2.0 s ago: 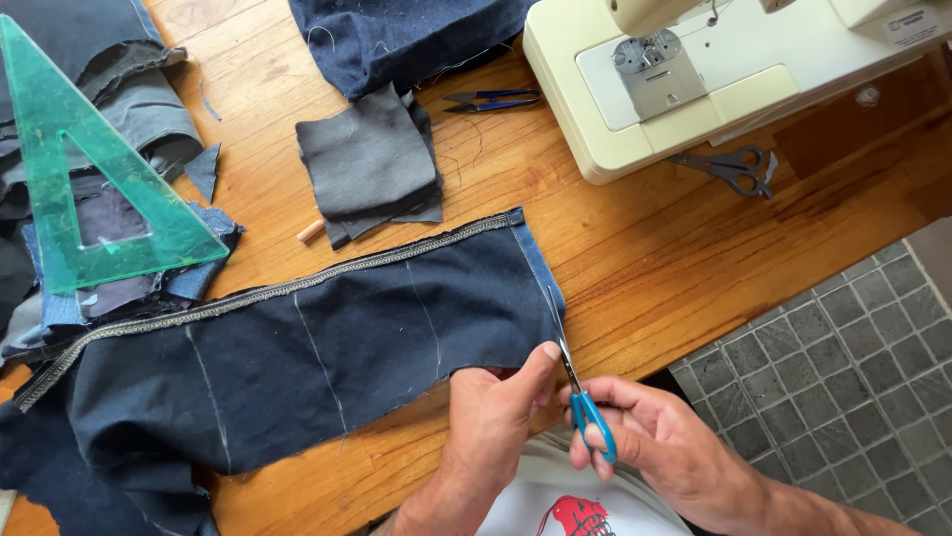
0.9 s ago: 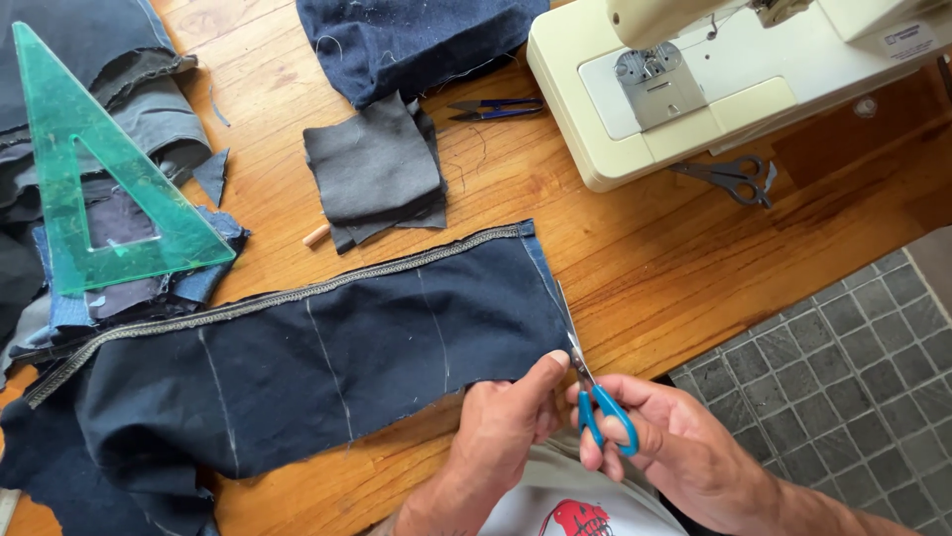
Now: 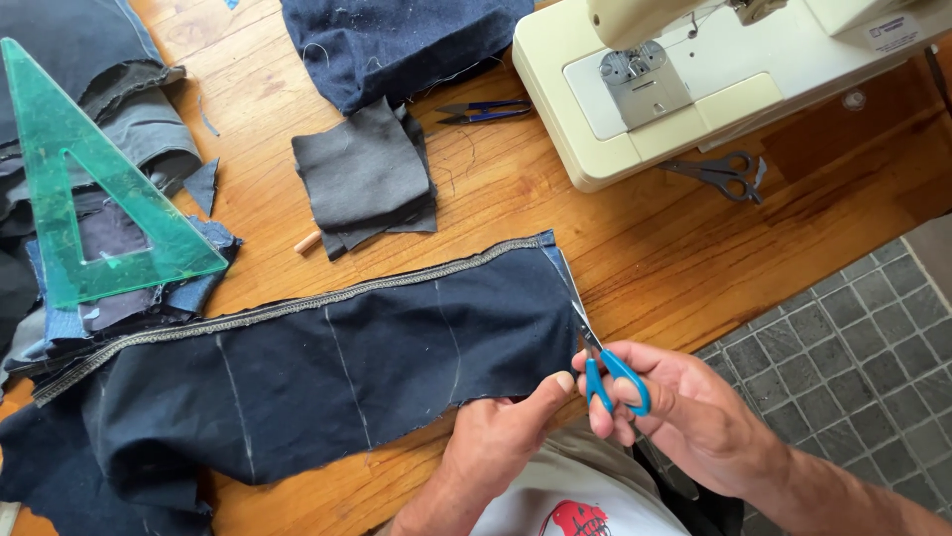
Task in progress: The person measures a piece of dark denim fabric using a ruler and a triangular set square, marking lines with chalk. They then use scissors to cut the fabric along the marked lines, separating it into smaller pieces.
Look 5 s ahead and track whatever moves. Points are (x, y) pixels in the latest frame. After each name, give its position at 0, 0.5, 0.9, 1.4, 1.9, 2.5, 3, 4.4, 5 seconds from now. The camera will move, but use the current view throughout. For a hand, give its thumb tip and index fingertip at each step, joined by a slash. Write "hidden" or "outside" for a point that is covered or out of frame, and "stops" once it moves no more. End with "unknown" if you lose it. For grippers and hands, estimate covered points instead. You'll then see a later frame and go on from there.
blue-handled scissors: (597, 351) (599, 324) (596, 316) (609, 332) (604, 343) (603, 334) (595, 316) (619, 283) (516, 461)
long chalk-marked dark denim fabric: (320, 380) (327, 384) (326, 385) (337, 375) (302, 376) (305, 378) (305, 375) (298, 376) (268, 418)
left hand: (561, 377)/(522, 414) (570, 384)/(568, 346) (567, 390)/(523, 432) (558, 404)/(531, 447) (572, 258)/(543, 269) (572, 273)/(528, 285) (577, 286)/(544, 302) (513, 195)/(510, 176) (313, 311)/(299, 292)
right hand: (623, 387)/(575, 370) (619, 361)/(579, 337) (617, 350)/(575, 329) (636, 380)/(594, 335) (629, 393)/(587, 348) (620, 380)/(590, 338) (617, 364)/(584, 329) (621, 335)/(602, 283) (538, 503)/(511, 475)

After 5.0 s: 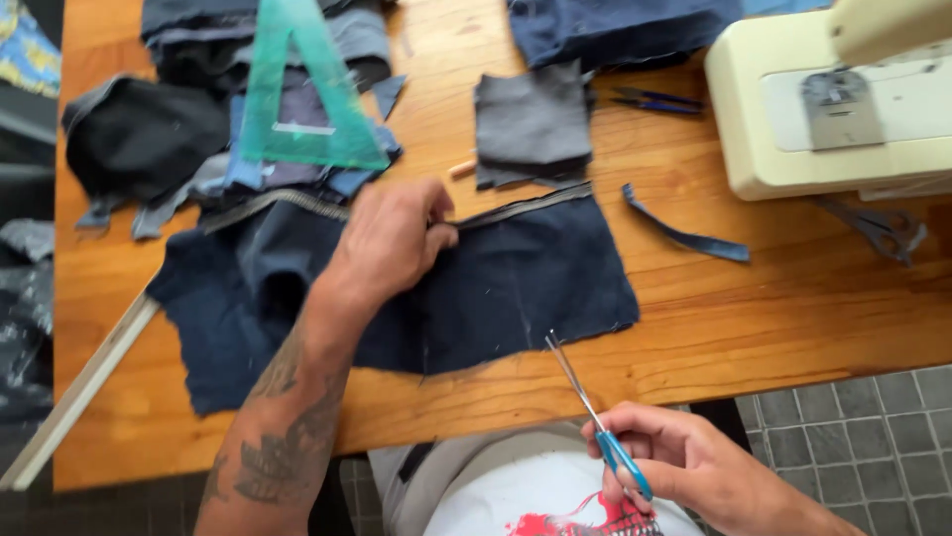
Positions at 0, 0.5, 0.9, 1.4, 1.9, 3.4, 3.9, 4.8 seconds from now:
blue-handled scissors: (599, 427) (573, 447) (566, 433) (557, 407) (566, 425) (589, 401) (593, 396) (598, 373)
long chalk-marked dark denim fabric: (402, 305) (386, 301) (379, 303) (389, 294) (398, 288) (415, 287) stops
left hand: (451, 233)/(446, 213) (518, 352)/(509, 362) (526, 346)/(518, 356) (525, 361)/(529, 354) (535, 355)/(538, 350) (562, 338)/(574, 392) (567, 344)/(607, 380) (574, 356)/(613, 387)
right hand: (617, 469)/(587, 440) (586, 485)/(558, 458) (574, 480)/(551, 441) (566, 449)/(542, 430) (575, 478)/(550, 434) (604, 446)/(567, 421) (602, 438)/(568, 415) (615, 413)/(576, 390)

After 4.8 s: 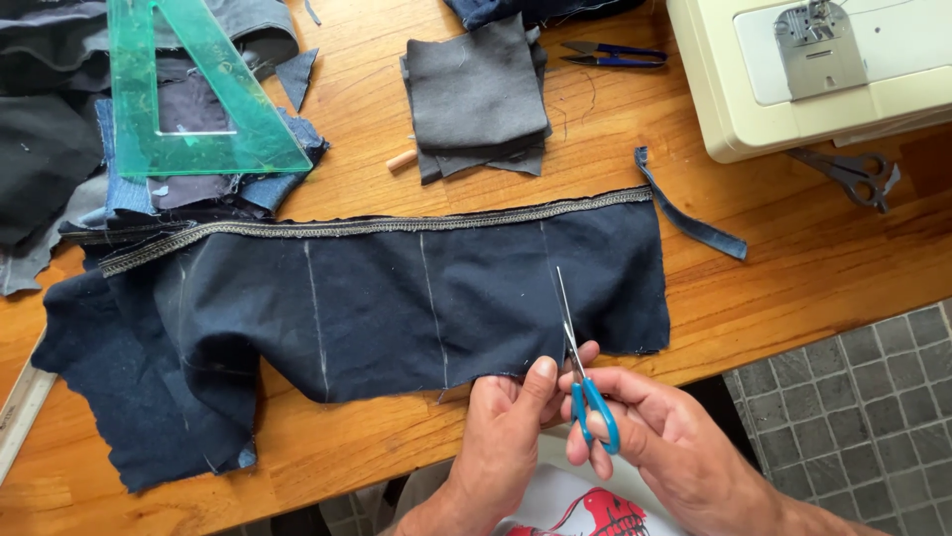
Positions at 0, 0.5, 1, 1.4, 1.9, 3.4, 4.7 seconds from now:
blue-handled scissors: (580, 375) (583, 359) (589, 344) (590, 323) (596, 302) (606, 253) (595, 247)
left hand: (553, 360)/(597, 383) (557, 366)/(598, 382) (562, 374)/(594, 387) (565, 374)/(592, 401) (568, 377)/(608, 364) (577, 387)/(598, 361) (573, 382)/(607, 382)
right hand: (605, 423)/(558, 392) (600, 408)/(565, 375) (599, 387)/(567, 357) (604, 365)/(567, 341) (612, 343)/(572, 324) (618, 291)/(590, 278) (601, 284)/(583, 263)

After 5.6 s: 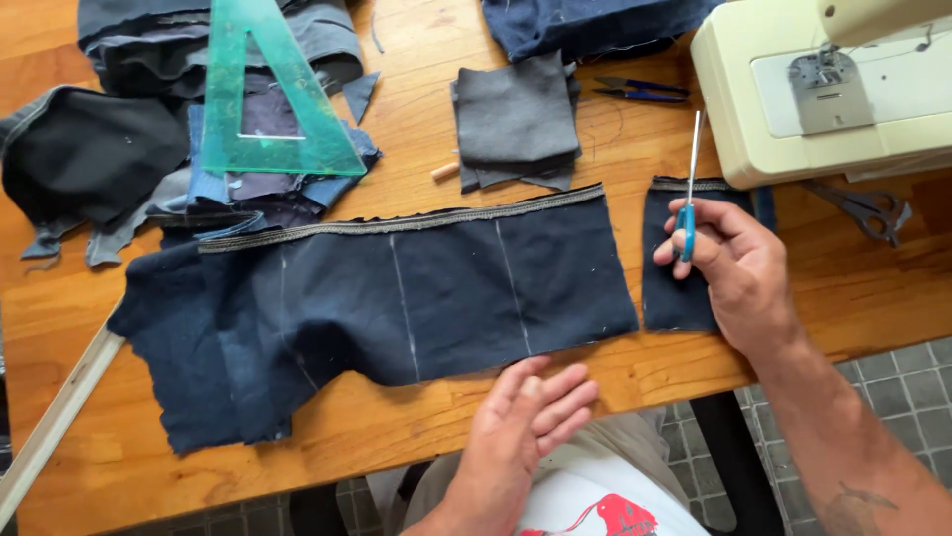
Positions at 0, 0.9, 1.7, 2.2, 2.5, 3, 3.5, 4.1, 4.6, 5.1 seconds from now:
blue-handled scissors: (689, 205) (724, 248) (650, 379) (656, 392) (600, 477) (557, 439) (546, 414) (549, 414) (551, 394) (552, 364)
long chalk-marked dark denim fabric: (384, 305) (383, 305) (378, 310) (378, 311) (380, 311) (377, 317) stops
small dark denim rectangle: (681, 283) (693, 263) stops
left hand: (534, 380)/(549, 365) (521, 337)/(555, 359) (513, 344)/(550, 363) (513, 346)/(530, 373) (505, 345)/(494, 376) (515, 352)/(513, 402) (515, 354)/(536, 403) (519, 356)/(528, 407) (525, 361)/(574, 387) (531, 361)/(571, 401)
right hand: (677, 234)/(673, 210) (712, 292)/(703, 247) (681, 426)/(621, 392) (667, 443)/(634, 396) (623, 535)/(583, 489) (568, 488)/(540, 456) (564, 466)/(531, 425) (560, 467)/(535, 424) (559, 443)/(532, 412) (573, 403)/(534, 390)

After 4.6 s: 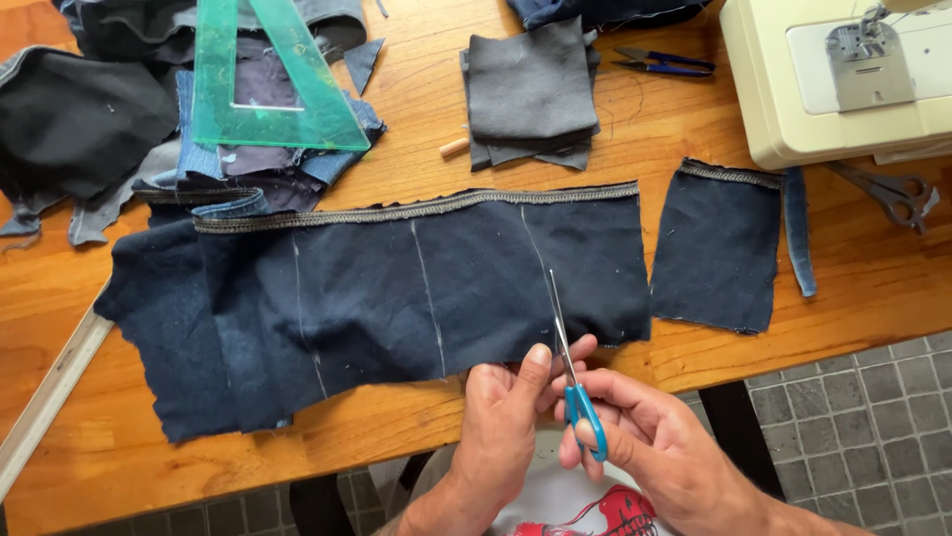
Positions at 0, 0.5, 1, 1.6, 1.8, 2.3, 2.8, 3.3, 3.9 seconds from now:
blue-handled scissors: (573, 380) (576, 349) (580, 324) (586, 299) (588, 288) (595, 267) (595, 260) (592, 235) (590, 206)
left hand: (546, 346)/(595, 372) (554, 345)/(594, 387) (562, 346)/(594, 407) (567, 349)/(601, 384) (565, 350)/(598, 384) (567, 355)/(603, 342) (562, 352)/(601, 356) (556, 360)/(549, 386) (559, 359)/(563, 381)
right hand: (584, 430)/(552, 398) (601, 389)/(554, 375) (597, 362)/(560, 342) (595, 338)/(563, 312) (597, 327)/(566, 303) (608, 308)/(576, 285) (609, 299)/(580, 273) (601, 272)/(581, 257) (600, 232)/(583, 236)

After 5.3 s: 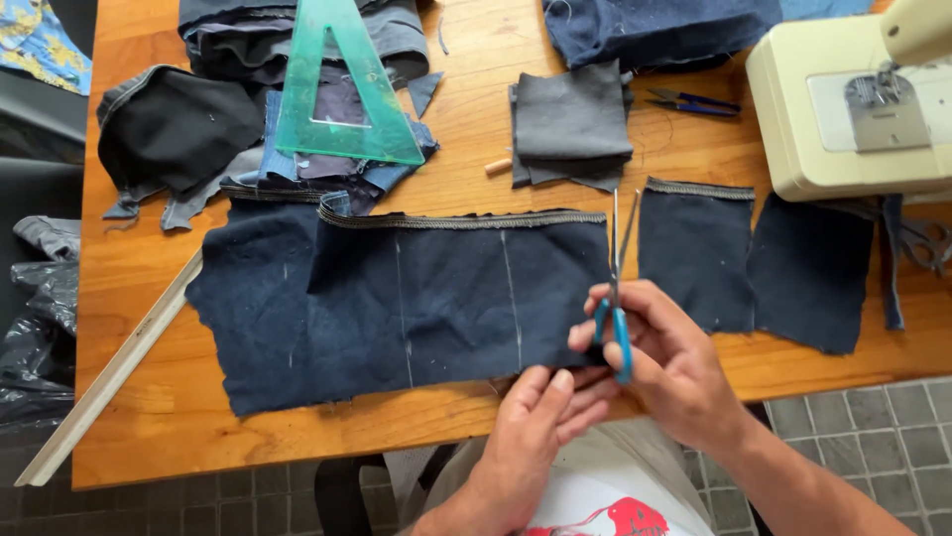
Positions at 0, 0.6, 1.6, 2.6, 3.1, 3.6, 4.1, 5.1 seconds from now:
blue-handled scissors: (614, 295) (610, 386) (549, 418) (552, 426) (556, 409) (558, 386) (559, 363) (567, 304)
left hand: (568, 374)/(591, 366) (519, 357)/(527, 383) (524, 367)/(532, 421) (528, 368)/(518, 429) (538, 375)/(594, 397) (541, 376)/(579, 424) (540, 382)/(554, 425) (548, 389)/(564, 394)
right hand: (614, 352)/(594, 300) (641, 451)/(595, 409) (552, 458)/(523, 441) (562, 474)/(533, 442) (562, 448)/(532, 427) (565, 425)/(534, 403) (562, 401)/(539, 384) (575, 334)/(551, 323)

